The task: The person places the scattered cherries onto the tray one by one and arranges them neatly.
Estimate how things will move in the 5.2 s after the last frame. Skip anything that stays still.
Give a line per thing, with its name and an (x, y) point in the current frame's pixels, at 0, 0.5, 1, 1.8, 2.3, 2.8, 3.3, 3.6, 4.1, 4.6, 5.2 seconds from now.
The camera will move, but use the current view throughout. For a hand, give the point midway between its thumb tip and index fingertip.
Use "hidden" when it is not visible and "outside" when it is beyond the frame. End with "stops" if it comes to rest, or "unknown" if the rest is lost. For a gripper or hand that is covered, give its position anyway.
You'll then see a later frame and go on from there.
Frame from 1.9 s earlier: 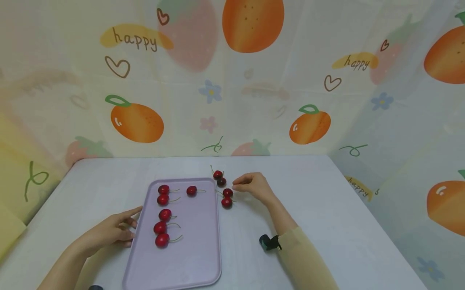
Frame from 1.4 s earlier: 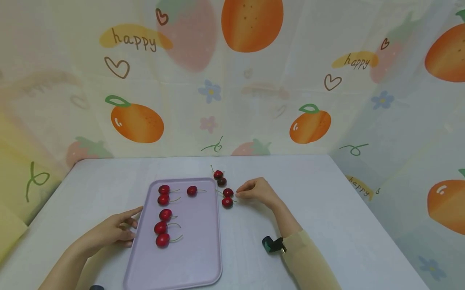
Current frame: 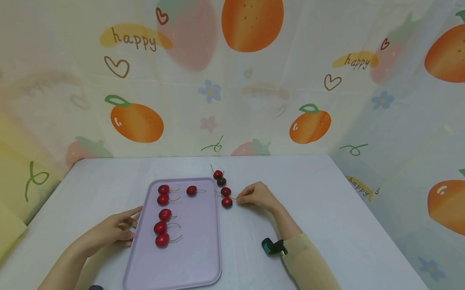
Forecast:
red cherry with stem: (226, 192) (226, 193) (225, 190) (209, 191) (197, 194) (189, 201) stops
right hand: (234, 200) (236, 195) (236, 190) (221, 189) (210, 191) (201, 195) (200, 196) (200, 198) (201, 199) (201, 199) (203, 194)

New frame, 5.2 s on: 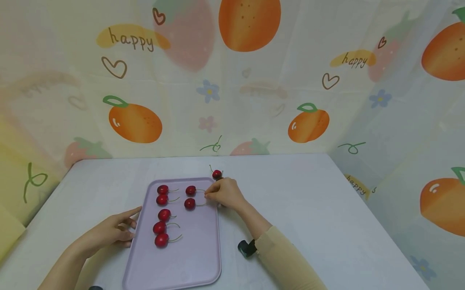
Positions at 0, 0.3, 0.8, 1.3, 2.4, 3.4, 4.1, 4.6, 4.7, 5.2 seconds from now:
red cherry with stem: (225, 202) (225, 202) (225, 202) (225, 202) (226, 203) (225, 204) (219, 203) (207, 212) (206, 214) (195, 219)
right hand: (202, 194) (207, 190) (219, 183) (223, 184) (214, 195) (217, 194) (215, 193) (207, 201) (205, 203) (197, 208)

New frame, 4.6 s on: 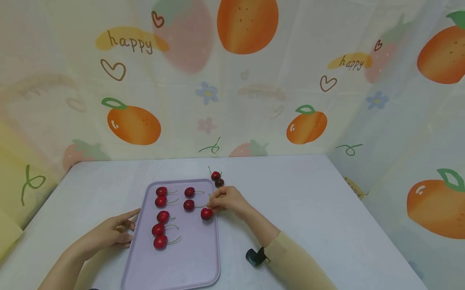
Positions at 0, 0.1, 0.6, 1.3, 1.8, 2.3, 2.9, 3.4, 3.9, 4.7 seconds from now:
red cherry with stem: (206, 213) (205, 216) (194, 220) (189, 220) stops
right hand: (206, 203) (204, 205) (196, 209) (193, 211) (193, 212) (197, 209) (205, 204) (211, 199) (221, 189) (226, 175)

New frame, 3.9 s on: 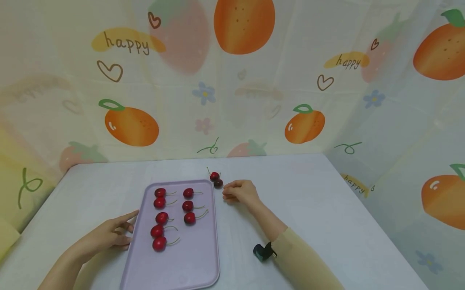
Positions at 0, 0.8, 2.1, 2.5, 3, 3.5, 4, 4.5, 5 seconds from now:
dark red cherry with stem: (218, 184) (218, 184) (218, 185) (220, 187) (218, 187) (217, 183) (217, 185) (212, 187) (205, 194)
right hand: (220, 189) (224, 175) (220, 175) (222, 179) (223, 184) (223, 183) (224, 182) (220, 185) (214, 190)

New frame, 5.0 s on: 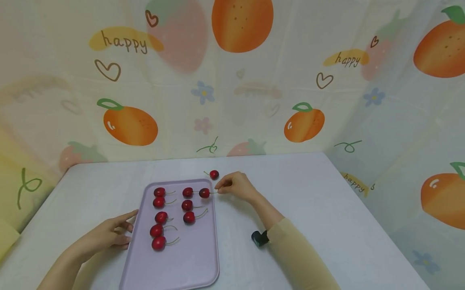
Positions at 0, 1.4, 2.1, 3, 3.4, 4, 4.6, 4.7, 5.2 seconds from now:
dark red cherry with stem: (204, 193) (185, 227) (187, 233) stops
right hand: (213, 190) (196, 220) (197, 224) (198, 221) (197, 216) (203, 198) (213, 175) (213, 173) (212, 171)

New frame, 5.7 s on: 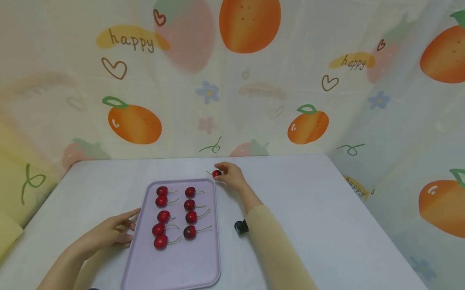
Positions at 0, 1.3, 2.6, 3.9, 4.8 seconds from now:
red cherry with stem: (217, 174) (219, 174) (206, 189) (200, 226) (195, 246)
right hand: (211, 171) (213, 173) (200, 189) (197, 225) (192, 244)

